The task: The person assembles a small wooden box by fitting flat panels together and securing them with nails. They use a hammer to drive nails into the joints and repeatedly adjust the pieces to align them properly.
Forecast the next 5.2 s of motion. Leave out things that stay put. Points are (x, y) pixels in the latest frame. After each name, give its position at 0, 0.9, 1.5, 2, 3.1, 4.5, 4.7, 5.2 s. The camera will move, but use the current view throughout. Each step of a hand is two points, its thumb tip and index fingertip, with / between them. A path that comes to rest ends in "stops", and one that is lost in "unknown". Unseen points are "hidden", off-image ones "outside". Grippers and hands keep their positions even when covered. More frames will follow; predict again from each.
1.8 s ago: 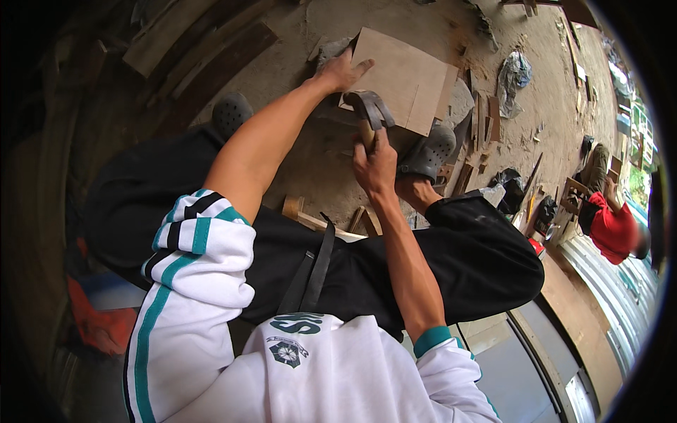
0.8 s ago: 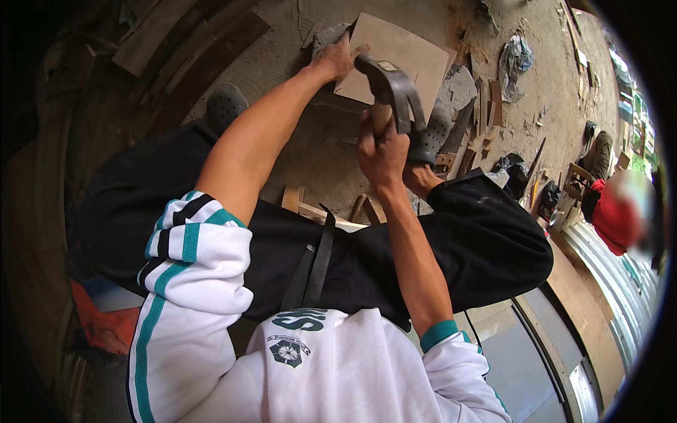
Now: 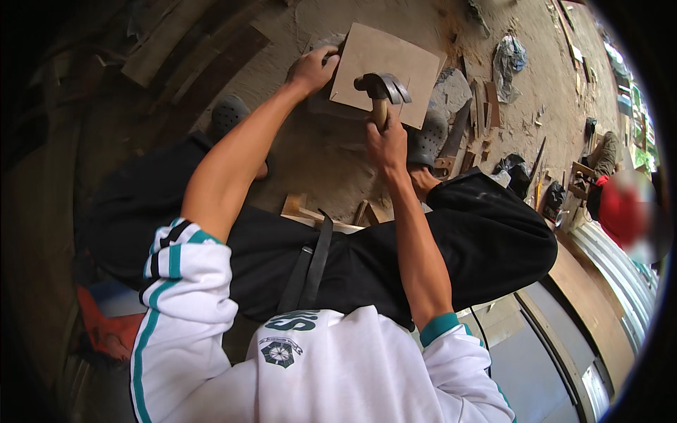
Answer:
claw hammer with wooden handle: (381, 100) (374, 88) (365, 88) (377, 88) (363, 98) (366, 122) (355, 109) (367, 112)
left hand: (341, 64)/(332, 50) (330, 96)/(342, 71) (345, 68)/(343, 61) (348, 67)/(341, 60) stops
right hand: (368, 121)/(376, 111) (362, 106)/(370, 105) (359, 105)/(370, 107) (361, 110)/(367, 110) (353, 116)/(359, 114) (342, 128)/(352, 122) (345, 126)/(350, 122) (346, 128)/(353, 115)

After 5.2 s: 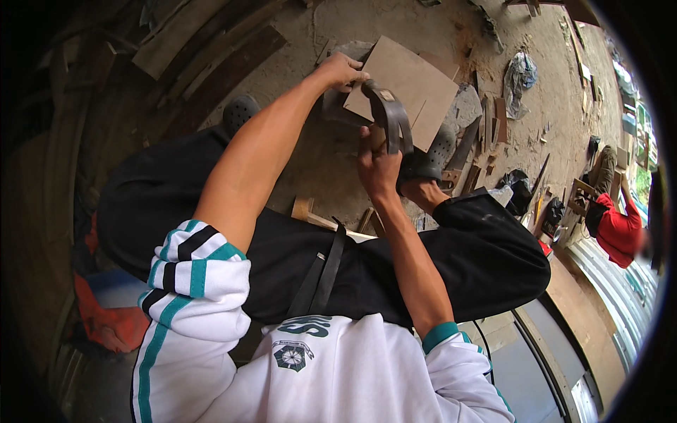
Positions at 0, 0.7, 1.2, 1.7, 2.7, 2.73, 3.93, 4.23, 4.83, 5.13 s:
claw hammer with wooden handle: (385, 125) (381, 126) (371, 124) (367, 124) (368, 114) (367, 115) (453, 135) (441, 132) (409, 133) (407, 138)
small wooden box with square plywood top: (403, 91) (402, 92) (407, 94) (406, 92) (401, 86) (402, 86) (401, 87) (392, 86) (374, 78) (367, 82)
left hand: (370, 77)/(364, 72) (370, 79)/(364, 71) (370, 82)/(363, 71) (372, 78)/(365, 67) (358, 79)/(348, 79) (358, 79)/(348, 79) (348, 97)/(343, 85) (327, 102)/(322, 96) (327, 73)/(309, 62) (328, 81)/(310, 71)
right hand: (363, 138)/(371, 126) (364, 143)/(370, 130) (365, 146)/(370, 124) (356, 146)/(362, 125) (364, 138)/(370, 121) (361, 137)/(366, 119) (438, 134)/(443, 136) (424, 125)/(425, 129) (393, 130)/(399, 129) (390, 133)/(397, 133)

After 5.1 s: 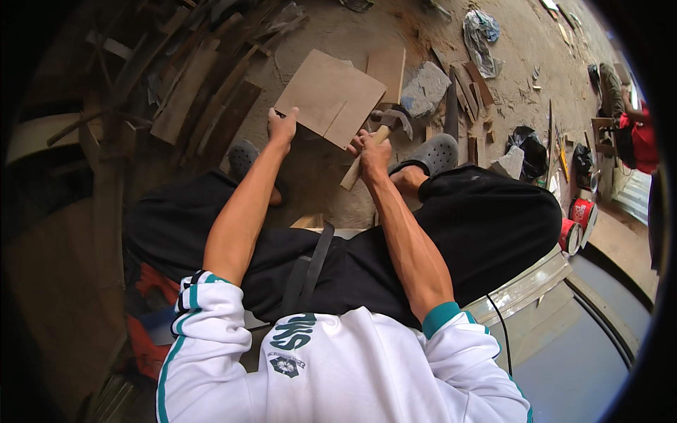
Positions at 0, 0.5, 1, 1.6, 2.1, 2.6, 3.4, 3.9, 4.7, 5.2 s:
claw hammer with wooden handle: (380, 133) (405, 90) (396, 97) (381, 127) (378, 122) (384, 138) (415, 88) (414, 95) (435, 133) (419, 166)
small wooden box with square plywood top: (330, 98) (333, 99) (322, 104) (315, 108) (319, 101) (356, 85) (343, 87) (343, 80) stops
left hand: (297, 110)/(283, 108) (326, 123)/(323, 123) (318, 123)/(291, 131) (292, 120)/(285, 119) (301, 116)/(280, 107) (322, 83)/(315, 61) (324, 117)/(307, 116) (312, 103)/(304, 91) (317, 123)/(307, 111) (340, 121)/(333, 94)
right hand: (362, 135)/(370, 132) (389, 92)/(396, 88) (380, 105)/(384, 105) (363, 130)/(367, 130) (362, 126)/(369, 127) (367, 134)/(374, 137) (399, 85)/(409, 85) (394, 94)/(401, 88) (422, 138)/(426, 132) (405, 170)/(407, 176)

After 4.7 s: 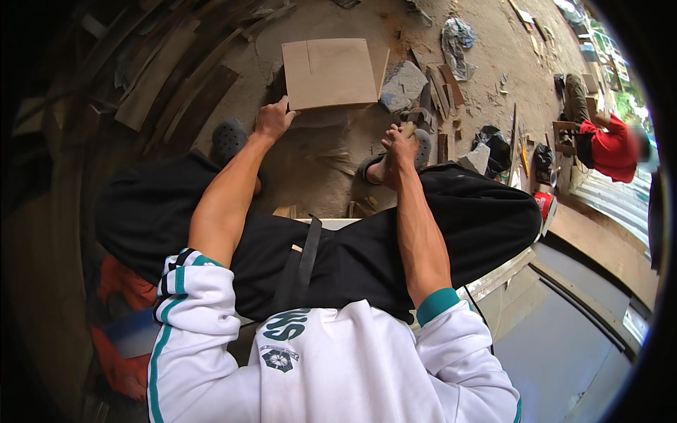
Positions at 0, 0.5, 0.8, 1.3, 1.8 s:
claw hammer with wooden handle: (409, 128) (391, 158) (381, 168) (384, 160) (380, 159)
left hand: (298, 112)/(288, 100) (321, 111)/(319, 84) (338, 109)/(346, 91) (340, 106)/(352, 88) (349, 104)/(345, 88)
right hand: (396, 132)/(400, 126) (378, 162)/(379, 168) (373, 173)/(380, 181) (379, 167)/(376, 172) (379, 168)/(375, 169)

